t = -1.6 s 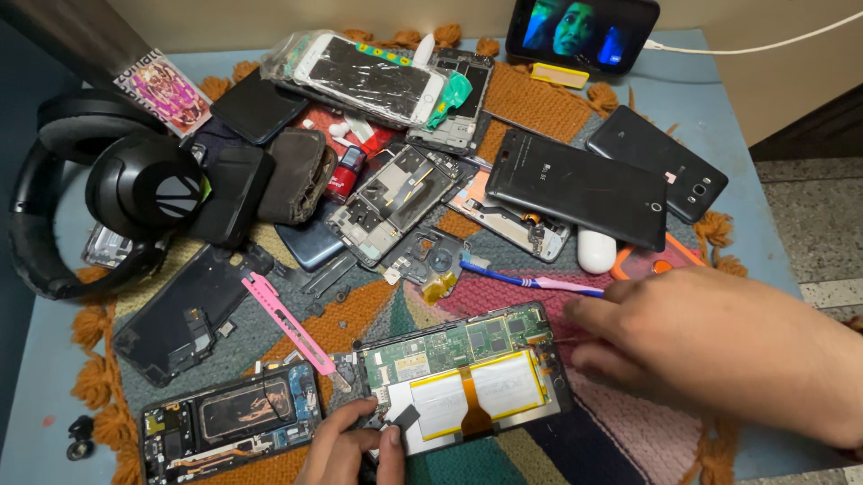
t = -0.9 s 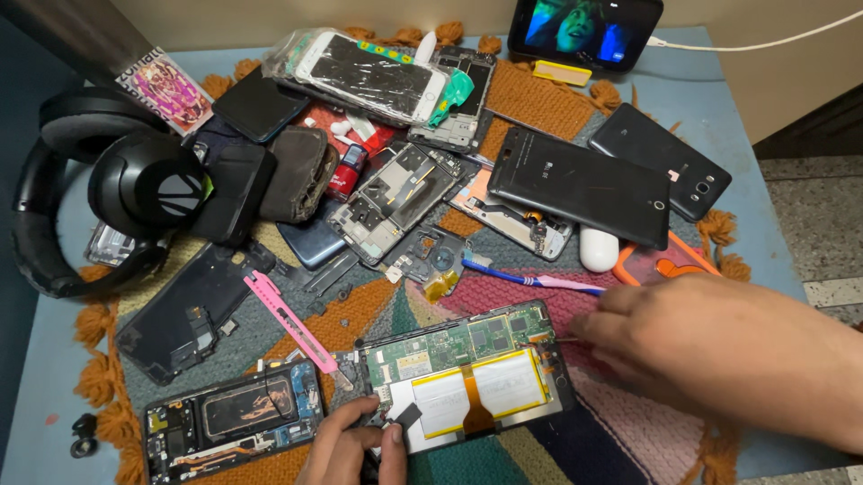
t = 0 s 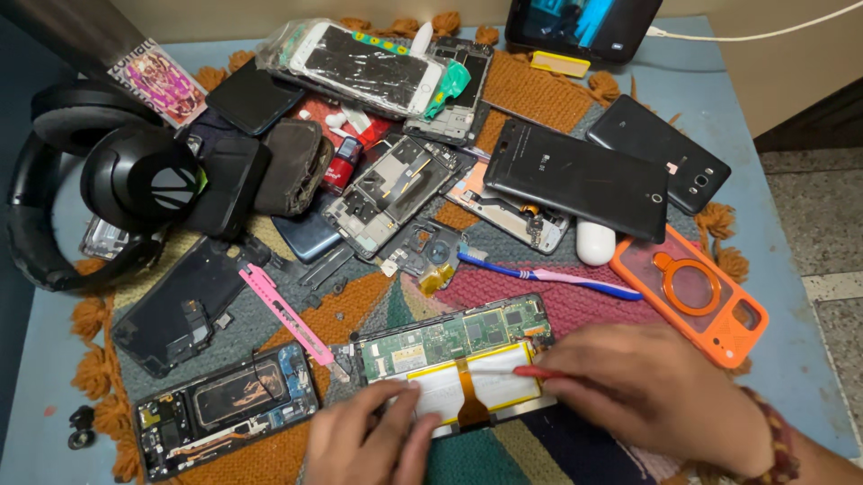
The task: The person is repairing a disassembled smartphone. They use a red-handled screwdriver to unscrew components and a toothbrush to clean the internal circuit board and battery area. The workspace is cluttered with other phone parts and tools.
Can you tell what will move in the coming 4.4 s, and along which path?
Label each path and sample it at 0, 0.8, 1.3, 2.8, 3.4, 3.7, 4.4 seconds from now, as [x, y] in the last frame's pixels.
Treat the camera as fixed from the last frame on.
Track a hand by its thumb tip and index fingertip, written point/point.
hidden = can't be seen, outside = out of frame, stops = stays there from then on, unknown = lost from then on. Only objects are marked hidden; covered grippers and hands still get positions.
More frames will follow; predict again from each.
red-handled screwdriver: [539, 372] [580, 328] [568, 331] [599, 361] [586, 374] [582, 386] [577, 382]
left hand: [430, 421]/[415, 394] [341, 345]/[339, 314] [384, 406]/[368, 346] [384, 396]/[364, 325] stops
right hand: [556, 396]/[536, 371] [577, 346]/[573, 327] [559, 348]/[575, 330] [623, 389]/[603, 359] [600, 409]/[594, 373] [576, 418]/[577, 368] [569, 409]/[570, 359]

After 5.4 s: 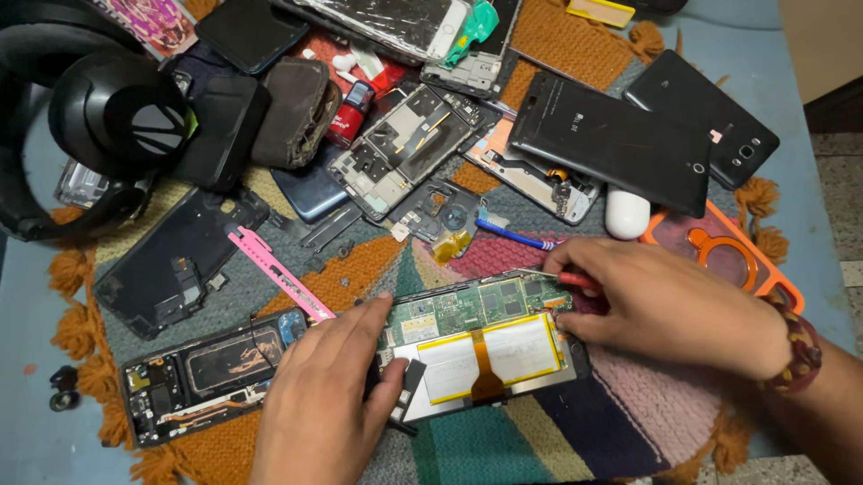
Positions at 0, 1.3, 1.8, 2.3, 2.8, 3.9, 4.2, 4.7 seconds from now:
red-handled screwdriver: [574, 280] [529, 272] [488, 280] [467, 296] [468, 289] [502, 233] [506, 249] [497, 250]
left hand: [401, 368]/[382, 293] [398, 368]/[374, 288] [400, 366]/[371, 289] [399, 366]/[365, 287] [399, 368]/[361, 284] [397, 373]/[380, 329] stops
right hand: [561, 325]/[559, 272] [550, 318]/[542, 268] [489, 341]/[492, 281] [476, 350]/[474, 291] [486, 339]/[492, 288] [483, 261]/[466, 259] [477, 280]/[470, 271] [469, 286]/[465, 266]

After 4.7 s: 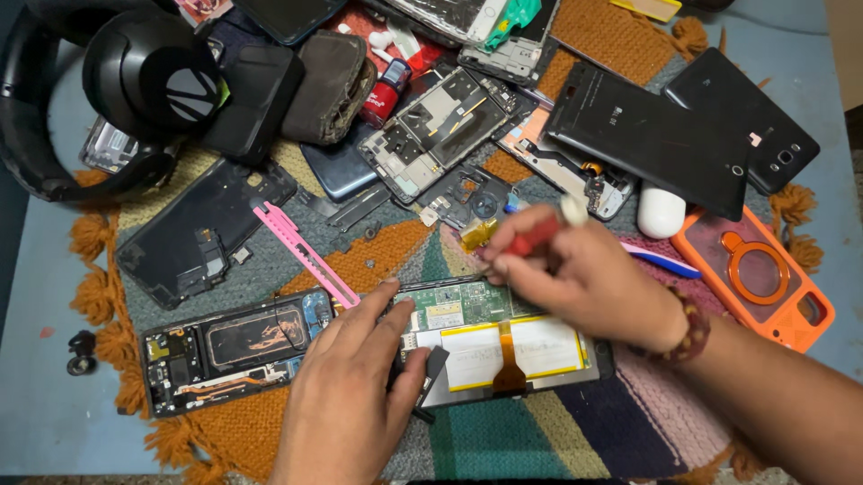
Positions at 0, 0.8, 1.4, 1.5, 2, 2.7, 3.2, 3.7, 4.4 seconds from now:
red-handled screwdriver: [533, 237] [531, 202] [502, 267] [498, 254] [495, 245] [496, 245] [499, 244] [503, 250] [506, 247]
pink utility knife: [306, 255] [306, 255] [285, 255] [281, 256] [272, 259] [260, 248] stops
left hand: [423, 355]/[404, 306] [424, 354]/[395, 283] [417, 370]/[401, 345] [418, 373]/[400, 347] [435, 385]/[394, 343] [427, 360]/[394, 340] [421, 354]/[390, 336] [416, 347]/[382, 318] [421, 353]/[385, 337]
right hand: [501, 272]/[497, 252] [499, 234]/[506, 211] [472, 293]/[483, 267] [475, 283]/[481, 254] [478, 271]/[480, 244] [477, 270]/[478, 246] [476, 271]/[478, 246] [480, 278]/[482, 250] [484, 270]/[489, 243]

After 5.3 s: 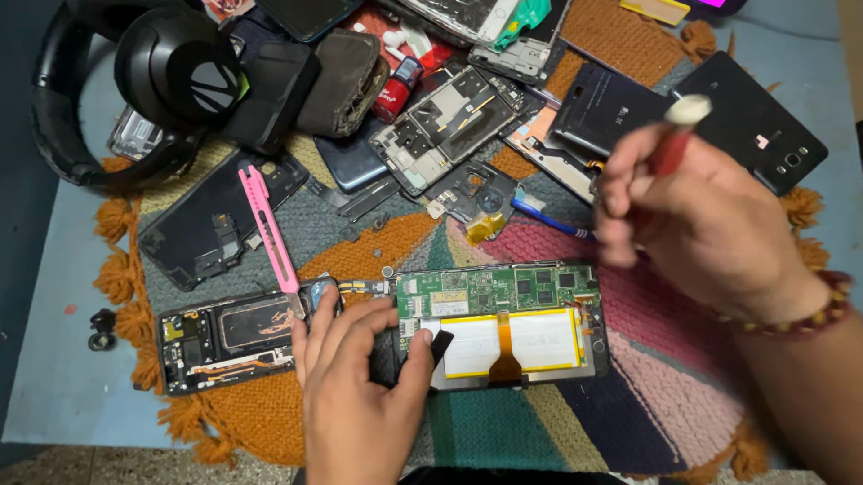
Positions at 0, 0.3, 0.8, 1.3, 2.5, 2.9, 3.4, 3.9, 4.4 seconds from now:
red-handled screwdriver: [663, 162] [614, 266] [605, 261] [656, 227] [646, 279] [653, 265] [649, 276] [643, 277] [651, 278]
opened black phone with copper and blue internals: [251, 338] [255, 335] [258, 331] [261, 322] [269, 310] [276, 290] stops
left hand: [425, 341]/[396, 322] [425, 342]/[398, 325] [422, 337]/[400, 309] [418, 333]/[385, 282] [421, 344]/[388, 281] [421, 348]/[394, 281] [421, 349]/[385, 273] [421, 357]/[395, 291] [417, 347]/[406, 294]
right hand: [631, 186]/[608, 178] [592, 309]/[570, 256] [586, 306]/[580, 256] [633, 248]/[614, 236] [607, 290]/[601, 261] [615, 277]/[601, 256] [614, 295]/[599, 268] [611, 293]/[602, 267] [621, 302]/[604, 276]

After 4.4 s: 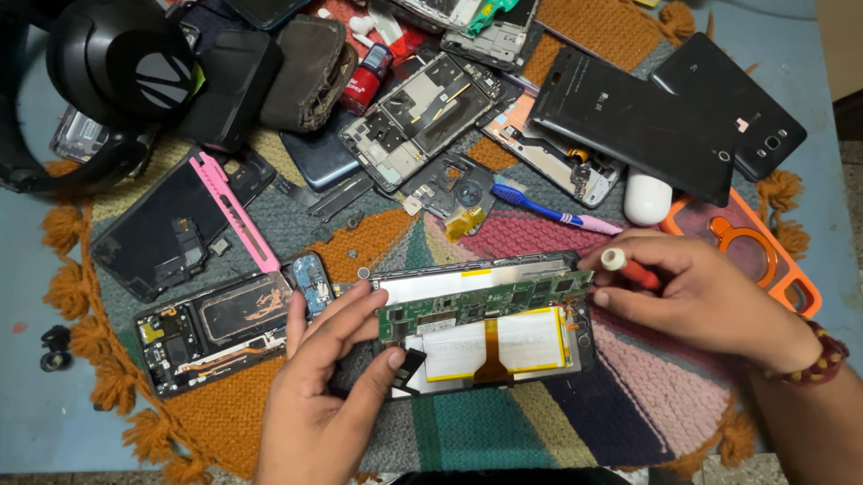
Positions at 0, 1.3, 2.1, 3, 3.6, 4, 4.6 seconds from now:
red-handled screwdriver: [636, 273] [644, 321] [639, 286] [629, 277] stops
green circuit board: [483, 302] [490, 339] [486, 308] [483, 295] [482, 298] [483, 295] [481, 283]
left hand: [399, 357]/[386, 302] [373, 361]/[397, 365] [376, 325]/[371, 296] [383, 325]/[376, 300] [382, 325]/[373, 299] [385, 327]/[373, 301] [384, 319]/[369, 276]
right hand: [607, 299]/[589, 273] [623, 354]/[602, 337] [611, 308]/[596, 285] [600, 293]/[584, 265] [602, 290]/[596, 271] [603, 292]/[597, 272] [597, 299]/[598, 273]

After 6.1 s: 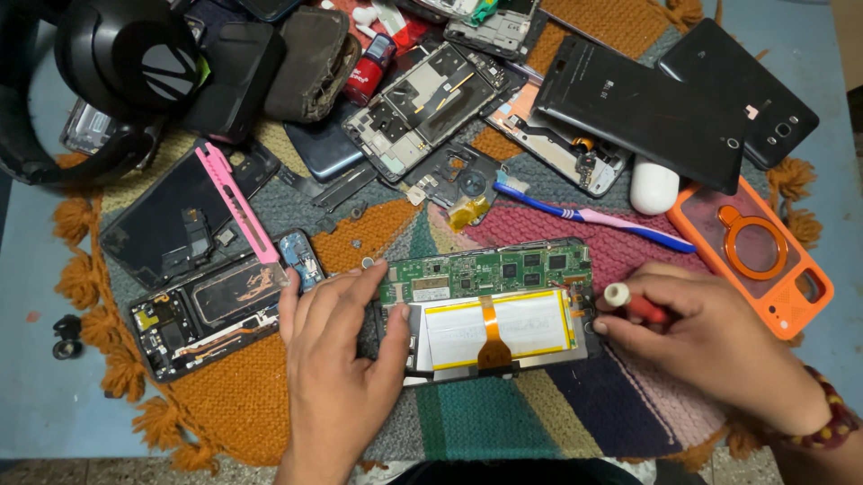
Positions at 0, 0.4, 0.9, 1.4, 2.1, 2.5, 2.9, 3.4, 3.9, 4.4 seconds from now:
red-handled screwdriver: [642, 307] [656, 286] [692, 320] [660, 405] [610, 377] [611, 378] [616, 377] [605, 372] [605, 378] [647, 370]
left hand: [402, 311]/[382, 267] [402, 311]/[377, 263] [449, 352]/[430, 294] [458, 363]/[438, 322] [466, 379]/[436, 310] [465, 379]/[435, 311] [466, 378]/[435, 312] [466, 379]/[435, 309] [466, 377]/[435, 310] [461, 368]/[430, 319]
right hand: [603, 329]/[611, 302] [616, 307]/[613, 292] [703, 273]/[645, 293] [619, 395]/[630, 389] [614, 402]/[574, 367] [610, 402]/[573, 369] [608, 403]/[583, 372] [605, 401]/[571, 360] [599, 404]/[572, 371] [603, 345]/[608, 313]

